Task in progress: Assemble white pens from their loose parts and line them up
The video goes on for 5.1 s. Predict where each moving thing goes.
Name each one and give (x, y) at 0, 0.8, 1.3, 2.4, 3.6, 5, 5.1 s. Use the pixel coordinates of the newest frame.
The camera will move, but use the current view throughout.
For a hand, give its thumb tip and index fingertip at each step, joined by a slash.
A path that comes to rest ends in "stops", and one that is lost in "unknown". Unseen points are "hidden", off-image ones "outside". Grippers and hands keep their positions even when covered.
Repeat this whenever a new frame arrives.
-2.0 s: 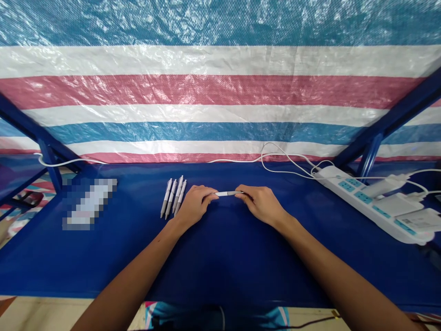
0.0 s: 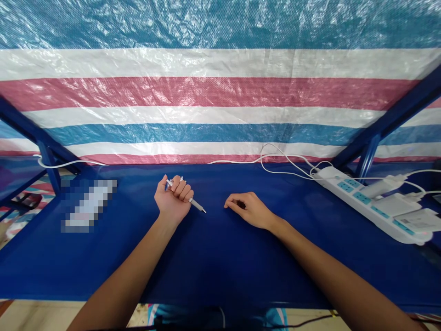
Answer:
left hand: (169, 171)/(169, 192) (174, 173)/(170, 192) (172, 172)/(169, 192) (170, 173)/(169, 191) (174, 172)/(170, 191) (178, 173)/(171, 191) (178, 172)/(171, 191)

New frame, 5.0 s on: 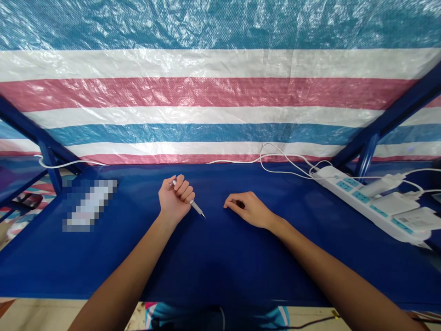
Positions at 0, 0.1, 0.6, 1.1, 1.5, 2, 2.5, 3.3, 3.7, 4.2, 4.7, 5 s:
white pen with grey grip: (189, 200) (189, 200) (189, 199) (189, 200) (190, 200) (189, 199) (190, 200) (191, 203) (192, 205) (192, 205) (206, 210) (208, 208)
bunch of four white pens: hidden hidden hidden hidden hidden hidden hidden (171, 199) (177, 198) (183, 207) (200, 216) (202, 220)
left hand: (178, 173)/(171, 191) (178, 172)/(171, 191) (177, 172)/(171, 190) (179, 175)/(172, 190) (178, 175)/(174, 190) (178, 174)/(172, 190) (180, 174)/(176, 189) (203, 184)/(208, 175) (177, 175)/(180, 168) (193, 180)/(197, 174) (210, 190)/(212, 180) (217, 193)/(209, 178)
right hand: (227, 203)/(225, 211) (227, 204)/(224, 212) (227, 203)/(224, 212) (226, 203)/(224, 211) (226, 203)/(224, 211) (226, 203)/(224, 211) (226, 202)/(224, 211) (226, 204)/(224, 211) (227, 204)/(224, 211) (215, 220)/(206, 203) (214, 218)/(208, 199) (214, 218)/(209, 199)

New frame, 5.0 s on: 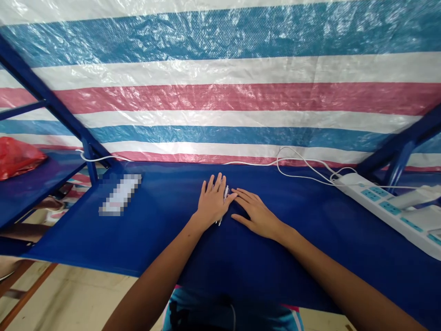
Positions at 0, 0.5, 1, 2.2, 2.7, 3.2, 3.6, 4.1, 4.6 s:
bunch of four white pens: (218, 216) (216, 210) (213, 203) (213, 203) (213, 203) (216, 204) stops
left hand: (233, 192)/(225, 177) (230, 191)/(223, 175) (202, 196)/(207, 183) (205, 196)/(208, 182) (204, 197)/(208, 184) (204, 200)/(208, 184) (207, 205)/(225, 192) (133, 184)/(133, 177) (125, 194)/(123, 192)

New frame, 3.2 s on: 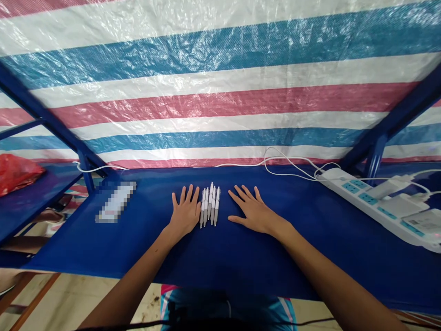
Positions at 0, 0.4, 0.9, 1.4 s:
left hand: (196, 202)/(200, 187) (199, 207)/(215, 193) (128, 191)/(128, 184) (120, 201)/(119, 199)

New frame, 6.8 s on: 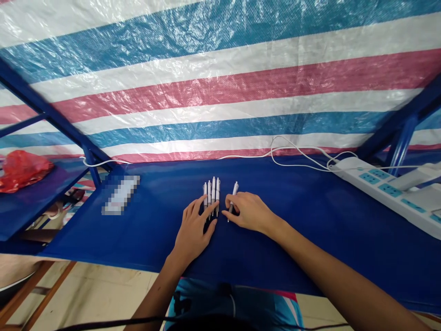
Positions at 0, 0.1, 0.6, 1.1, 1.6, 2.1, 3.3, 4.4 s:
white pen with grey grip: (232, 200) (235, 199) (238, 189) (231, 188) (230, 187) (232, 186) (225, 190) (227, 192)
bunch of four white pens: (212, 197) (212, 196) (212, 197) (212, 196) (196, 185) (200, 178) (196, 179) (196, 179)
left hand: (213, 218)/(218, 202) (212, 218)/(218, 202) (211, 217)/(216, 201) (214, 220)/(220, 204) (196, 199)/(200, 195) (192, 186)/(198, 189) (219, 189)/(223, 192) (221, 191)/(224, 194)
right hand: (226, 211)/(227, 209) (229, 208)/(230, 207) (240, 198)/(235, 196) (236, 194)/(233, 189) (239, 192)/(235, 191) (246, 191)/(241, 191) (232, 189)/(228, 192) (234, 190)/(231, 196)

